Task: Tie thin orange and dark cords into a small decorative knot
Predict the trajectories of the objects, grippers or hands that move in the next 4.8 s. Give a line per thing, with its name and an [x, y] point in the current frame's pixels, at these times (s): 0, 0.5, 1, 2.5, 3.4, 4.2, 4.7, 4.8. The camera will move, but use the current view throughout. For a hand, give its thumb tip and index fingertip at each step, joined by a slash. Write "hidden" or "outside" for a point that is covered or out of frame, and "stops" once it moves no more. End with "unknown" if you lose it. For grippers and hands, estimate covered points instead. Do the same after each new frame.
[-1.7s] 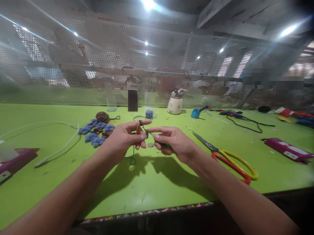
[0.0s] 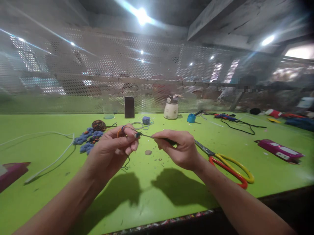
small crochet piece with dark and orange yarn: [138, 136] [143, 139] [145, 141] [144, 145] [142, 137] [141, 139] [144, 138] [144, 139]
green-handled crochet hook: [160, 138] [155, 139] [153, 140] hidden [152, 141] stops
left hand: [137, 138]/[134, 137] [144, 142]/[142, 135] [147, 144]/[141, 114] [145, 140]/[144, 130] [144, 135]/[135, 120] [143, 136]/[141, 124] [145, 139]/[145, 130] [147, 140]/[146, 131]
right hand: [157, 141]/[150, 142] [154, 140]/[152, 142] [152, 141]/[143, 134] [158, 147]/[146, 144] [147, 141]/[140, 133] [160, 141]/[146, 137] [152, 141]/[144, 136] [152, 141]/[143, 135]

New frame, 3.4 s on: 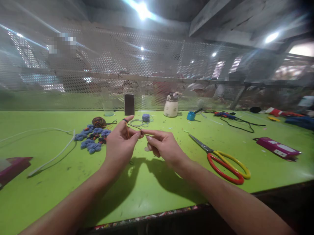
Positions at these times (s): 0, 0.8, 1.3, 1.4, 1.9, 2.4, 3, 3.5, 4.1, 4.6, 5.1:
small crochet piece with dark and orange yarn: [141, 133] [140, 135] [143, 134] [143, 136] [143, 137] [142, 139] [143, 138] [143, 140] [142, 135] [139, 133] [139, 133]
green-handled crochet hook: [151, 138] [151, 137] [151, 136] [152, 136] [153, 140] [152, 140] [157, 143] [153, 142] [151, 144] [156, 134] [155, 135]
left hand: [143, 132]/[135, 117] [142, 133]/[140, 120] [145, 135]/[144, 127] [146, 136]/[145, 128] [146, 136]/[146, 128] [147, 136]/[144, 128] [146, 135]/[145, 127] [148, 138]/[147, 126] [145, 134]/[144, 122] [142, 131]/[143, 121] [140, 133]/[137, 134]
right hand: [146, 137]/[140, 130] [159, 137]/[145, 134] [151, 137]/[143, 132] [151, 138]/[143, 131] [150, 139]/[142, 134] [150, 140]/[141, 137] [151, 139]/[143, 133] [149, 141]/[141, 135] [146, 137]/[144, 132] [154, 135]/[147, 134] [153, 138]/[148, 136]

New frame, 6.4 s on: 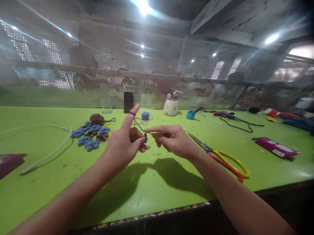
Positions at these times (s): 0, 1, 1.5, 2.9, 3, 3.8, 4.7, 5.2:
green-handled crochet hook: [154, 134] [155, 140] [156, 142] [154, 132] [154, 133] hidden [154, 140] [154, 140]
left hand: [147, 139]/[138, 106] [145, 134]/[143, 116] [145, 134]/[142, 115] [148, 136]/[147, 123] [148, 137]/[147, 122] [148, 135]/[145, 132] [147, 139]/[144, 116] [147, 139]/[141, 116]
right hand: [155, 137]/[143, 132] [158, 139]/[145, 135] [148, 138]/[142, 132] [153, 134]/[146, 130] [153, 134]/[146, 131] [152, 139]/[141, 138] [149, 139]/[143, 128] [147, 139]/[148, 142]

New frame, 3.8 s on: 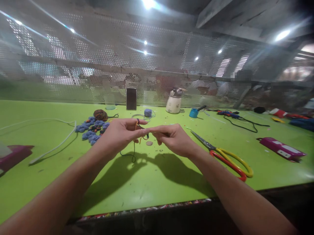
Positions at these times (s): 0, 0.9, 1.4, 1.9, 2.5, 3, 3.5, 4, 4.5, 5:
green-handled crochet hook: hidden [157, 136] [157, 136] [159, 139] [160, 141] [157, 138] [163, 129] [161, 133] [157, 134] [158, 133]
left hand: [151, 130]/[149, 127] [151, 134]/[147, 112] [151, 135]/[145, 112] [151, 136]/[145, 113] [149, 136]/[144, 112] [149, 129]/[146, 111] [147, 133]/[148, 114] [146, 135]/[153, 119] [149, 137]/[154, 120] [150, 139]/[155, 121]
right hand: [155, 135]/[144, 133] [152, 135]/[146, 124] [150, 135]/[151, 137] [149, 134]/[151, 136] [150, 135]/[152, 138] [150, 129]/[152, 134] [161, 132]/[153, 130] [161, 137]/[154, 135] [154, 135]/[145, 126] [158, 136]/[147, 131]

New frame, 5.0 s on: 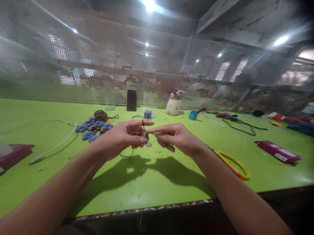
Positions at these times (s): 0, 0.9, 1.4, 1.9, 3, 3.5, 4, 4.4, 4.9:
small crochet piece with dark and orange yarn: [146, 137] [145, 143] [146, 130] [143, 132] [142, 136] [144, 133] [146, 132] stops
left hand: [150, 141]/[154, 123] [149, 141]/[153, 137] [146, 133]/[151, 134] [147, 132]/[148, 123] [142, 140]/[139, 135] [149, 134]/[149, 120] [150, 134]/[140, 109] [148, 134]/[139, 111] [145, 135]/[139, 112]
right hand: [157, 138]/[146, 133] [159, 142]/[147, 140] [148, 136]/[144, 132] [150, 136]/[144, 130] [153, 138]/[143, 133] [152, 134]/[146, 129] [150, 134]/[144, 125] stops

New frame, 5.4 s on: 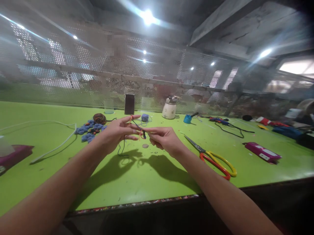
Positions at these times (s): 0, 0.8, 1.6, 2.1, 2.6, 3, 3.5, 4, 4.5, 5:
small crochet piece with dark and orange yarn: [144, 134] [142, 139] [144, 138] [143, 140] [144, 135] [142, 138] [140, 138] [141, 140] [143, 139] [142, 137]
green-handled crochet hook: [153, 136] hidden [153, 141] [153, 144] [152, 138] [156, 134] [157, 134] [154, 137] stops
left hand: [141, 131]/[142, 116] [144, 139]/[144, 119] [144, 139]/[142, 119] [144, 139]/[143, 116] [146, 134]/[145, 116] [144, 137]/[144, 116] [142, 138]/[144, 118] [142, 140]/[148, 128] [144, 141]/[145, 120] [144, 137]/[146, 125]
right hand: [148, 135]/[141, 129] [146, 139]/[138, 136] [147, 139]/[140, 133] [144, 139]/[142, 137] [147, 134]/[144, 130] [151, 136]/[146, 136] [154, 135]/[149, 136] [150, 139]/[147, 139] [149, 138]/[141, 133] [151, 137]/[144, 132]

